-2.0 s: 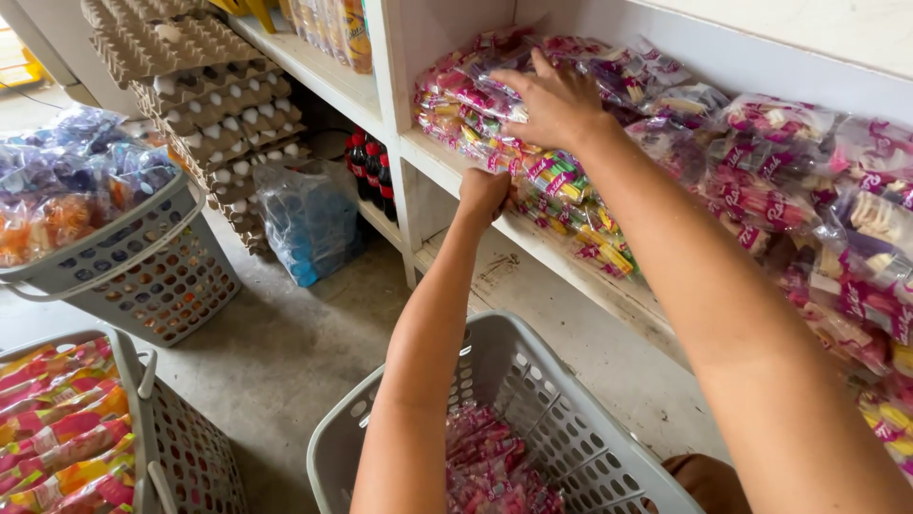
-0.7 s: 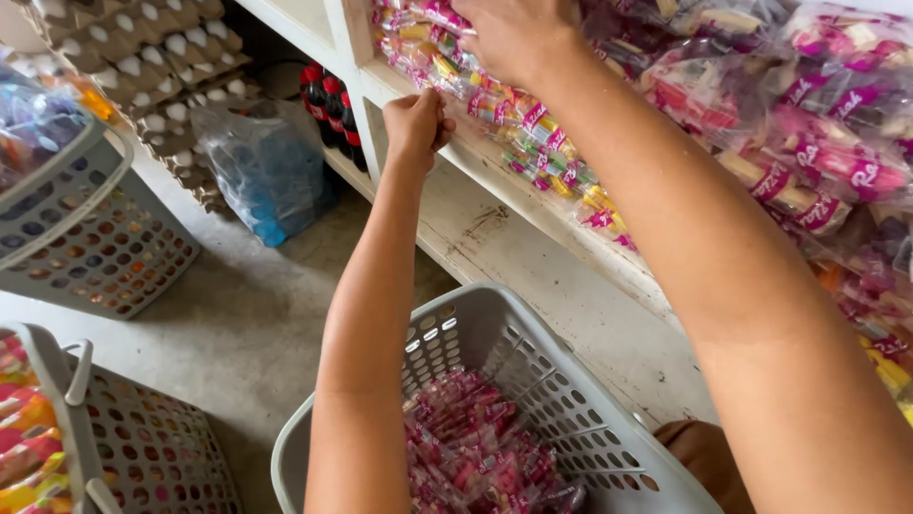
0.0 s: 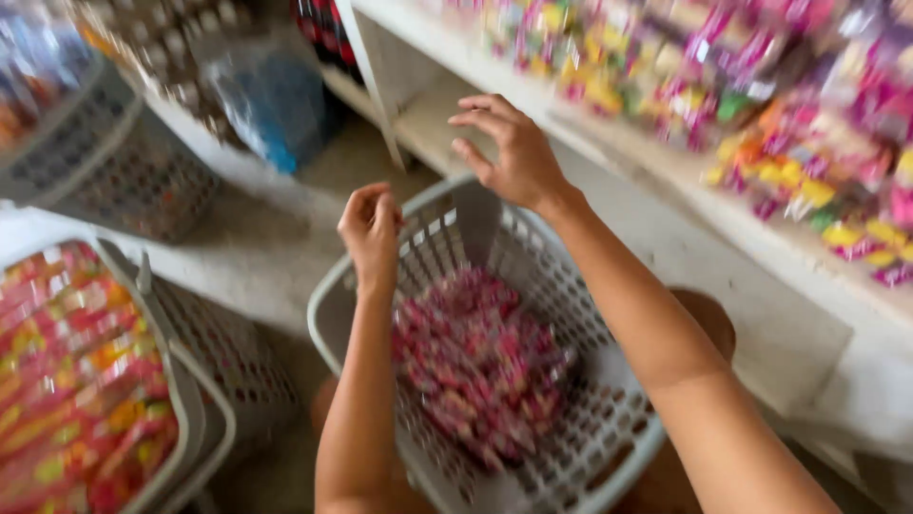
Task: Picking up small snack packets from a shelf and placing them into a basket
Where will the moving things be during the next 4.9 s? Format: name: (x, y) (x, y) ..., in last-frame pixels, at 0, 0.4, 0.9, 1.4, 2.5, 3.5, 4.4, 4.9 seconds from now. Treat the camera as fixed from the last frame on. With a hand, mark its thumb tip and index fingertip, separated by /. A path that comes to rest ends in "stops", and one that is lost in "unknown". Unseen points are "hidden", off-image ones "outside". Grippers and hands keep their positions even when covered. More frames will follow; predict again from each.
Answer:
pink and cream snack packet: hidden hidden (466, 304) (496, 294) (644, 30) hidden hidden hidden
pink and cream snack packet: hidden hidden hidden hidden hidden hidden (469, 308) (495, 290)
left hand: (386, 199)/(389, 189) (498, 316)/(494, 293) (469, 318)/(472, 308) (455, 263)/(457, 258) (626, 46)/outside outside (474, 321)/(476, 319) (461, 264)/(464, 275)
right hand: (460, 146)/(451, 125) (506, 271)/(504, 261) (520, 259)/(516, 242) (503, 298)/(505, 255) (564, 235)/(562, 217) (557, 232)/(558, 227) (547, 218)/(543, 213) (505, 248)/(508, 227)

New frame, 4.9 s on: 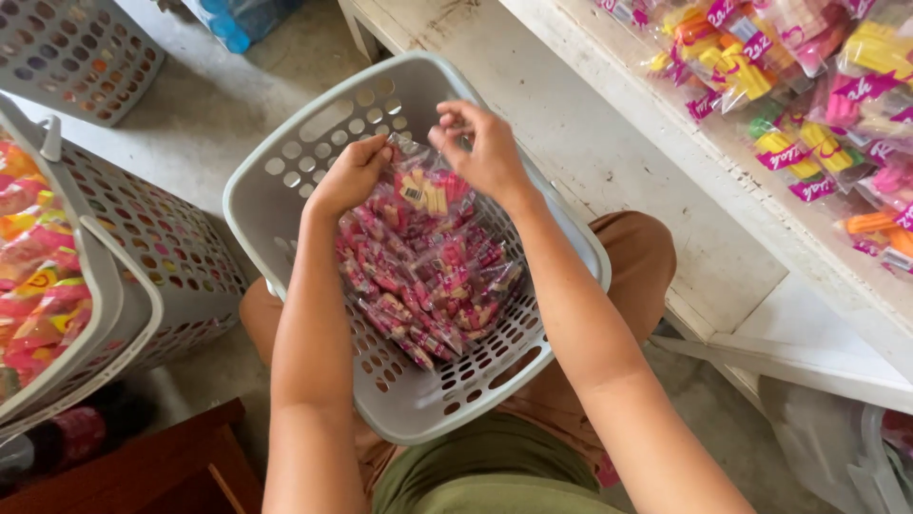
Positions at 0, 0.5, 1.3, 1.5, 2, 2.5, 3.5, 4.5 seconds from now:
pink and cream snack packet: (425, 186) (423, 113) outside outside outside hidden hidden hidden
pink and cream snack packet: hidden hidden hidden hidden hidden hidden (414, 155) outside
left hand: (388, 154)/(392, 166) (355, 83)/(336, 87) outside outside outside (348, 9)/outside (390, 114)/(366, 98) outside
right hand: (430, 133)/(435, 110) (420, 157)/(428, 143) (422, 186)/(429, 157) (428, 180)/(437, 155) (440, 155)/(446, 130) (453, 118)/(456, 115) (414, 182)/(432, 171) (430, 89)/(456, 36)

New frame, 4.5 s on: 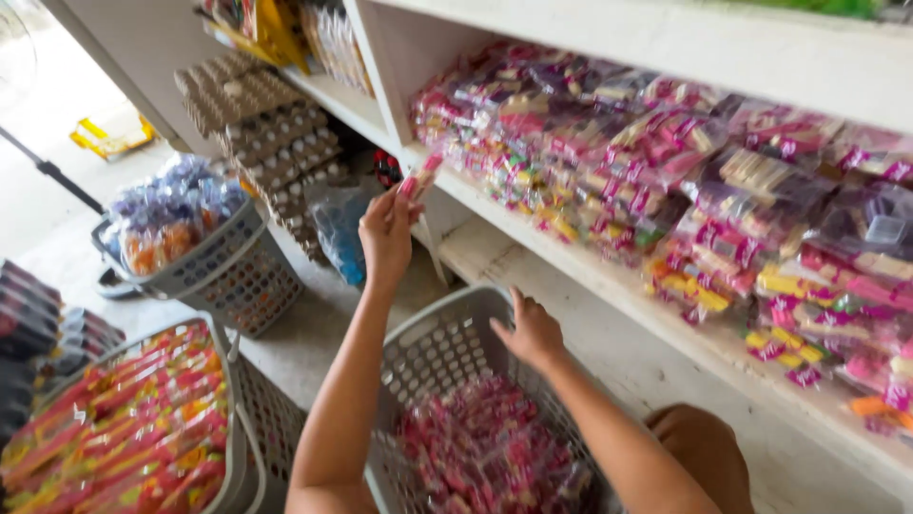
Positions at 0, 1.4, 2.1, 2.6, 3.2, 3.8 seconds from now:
pink and cream snack packet: hidden hidden (472, 420) (456, 378) (501, 334) (511, 324)
left hand: (402, 196)/(405, 184) (475, 380)/(481, 373) (470, 429)/(476, 428) (453, 351)/(454, 364) (482, 359)/(471, 351) (472, 342)/(464, 350)
right hand: (496, 324)/(514, 291) (501, 359)/(520, 304) (499, 365)/(514, 326) (451, 411)/(458, 358) (478, 362)/(487, 355) (508, 323)/(502, 328)

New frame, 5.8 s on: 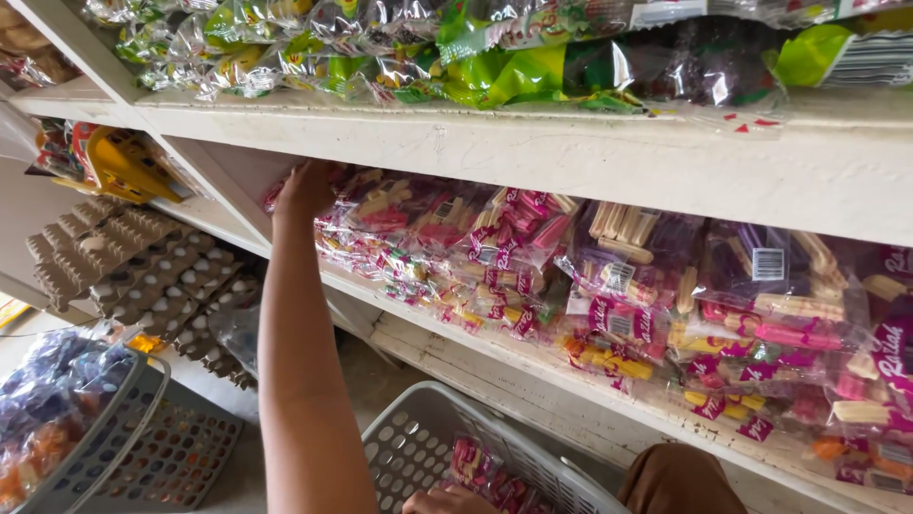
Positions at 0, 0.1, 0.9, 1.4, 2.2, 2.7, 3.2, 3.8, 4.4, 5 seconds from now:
pink and cream snack packet: hidden (479, 471) (468, 446) (462, 440) (320, 343) (455, 206) hidden hidden hidden hidden
pink and cream snack packet: hidden hidden hidden hidden hidden hidden hidden (426, 502) (417, 458) (394, 464)
left hand: (328, 190)/(332, 181) (317, 204)/(338, 169) (380, 490)/(376, 466) (427, 473)/(404, 455) (318, 387)/(297, 358) (428, 233)/(484, 185) unknown

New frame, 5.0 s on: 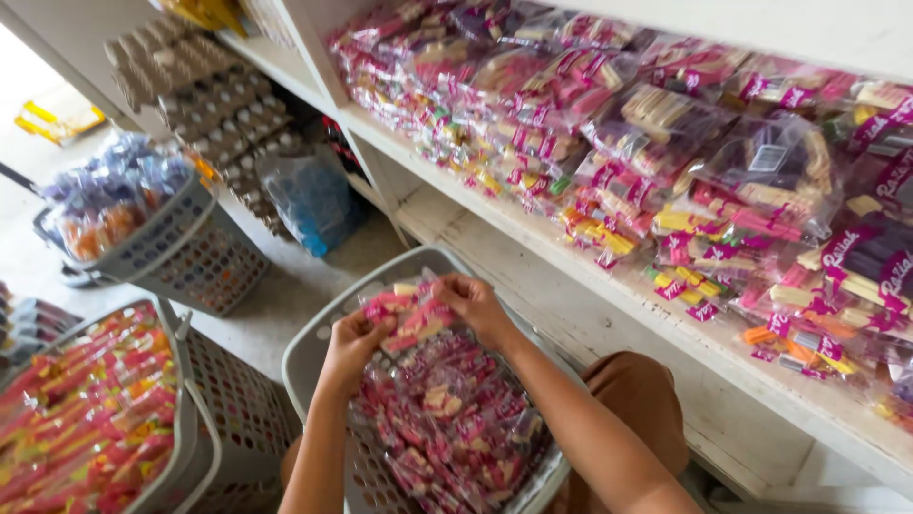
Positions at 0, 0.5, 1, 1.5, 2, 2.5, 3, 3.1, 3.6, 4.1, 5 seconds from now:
pink and cream snack packet: (409, 314) (399, 94) hidden hidden hidden hidden hidden hidden hidden hidden hidden
pink and cream snack packet: (442, 403) (442, 403) (442, 403) (442, 403) (442, 403) (468, 396) (417, 310) (418, 316) (414, 334) (413, 337) (401, 316)
left hand: (395, 316)/(389, 317) (376, 135)/(375, 95) outside (446, 65)/(460, 52) (462, 385)/(449, 368) (472, 397)/(464, 384) (430, 304)/(420, 305) (421, 306)/(399, 291) (409, 311)/(403, 304) (400, 307)/(402, 307) (355, 299)/(375, 304)
right hand: (432, 286)/(436, 285) (442, 294)/(439, 308) (450, 343)/(449, 337) (465, 323)/(463, 321) (447, 310)/(457, 318) (447, 315)/(453, 317) (436, 313)/(448, 305) (437, 315)/(450, 306) (436, 330)/(441, 315) (433, 330)/(438, 314) (444, 306)/(446, 306)

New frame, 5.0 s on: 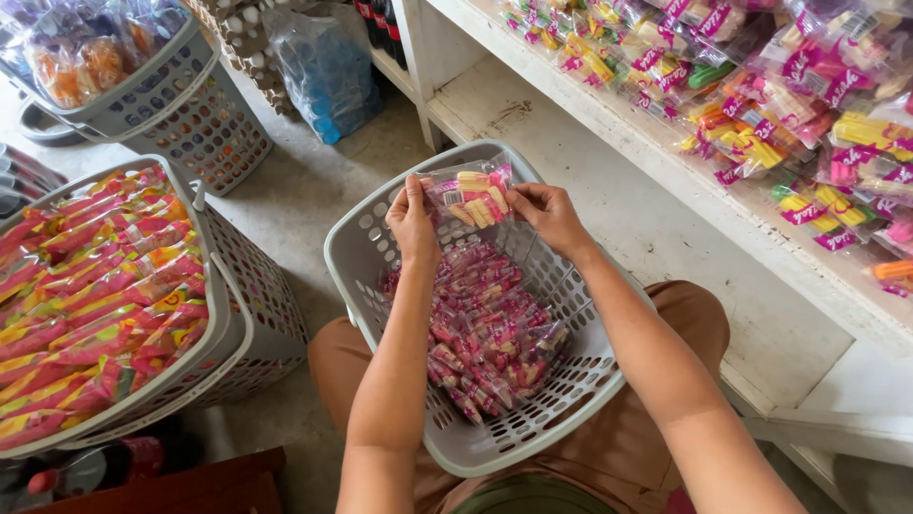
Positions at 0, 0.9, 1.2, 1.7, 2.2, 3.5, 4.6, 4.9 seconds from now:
pink and cream snack packet: (468, 196) (502, 215) (500, 223) (495, 226) (499, 224) (477, 210) hidden hidden
left hand: (408, 174)/(429, 183) (460, 194)/(459, 189) (456, 193)/(461, 191) (485, 226)/(480, 221) (513, 228)/(496, 222) (475, 228)/(464, 214) outside outside
right hand: (504, 194)/(503, 195) (536, 176)/(536, 183) (526, 184)/(529, 195) (510, 194)/(515, 202) (509, 187)/(514, 186) (506, 215)/(512, 183) (560, 173)/(555, 137) (537, 197)/(542, 153)

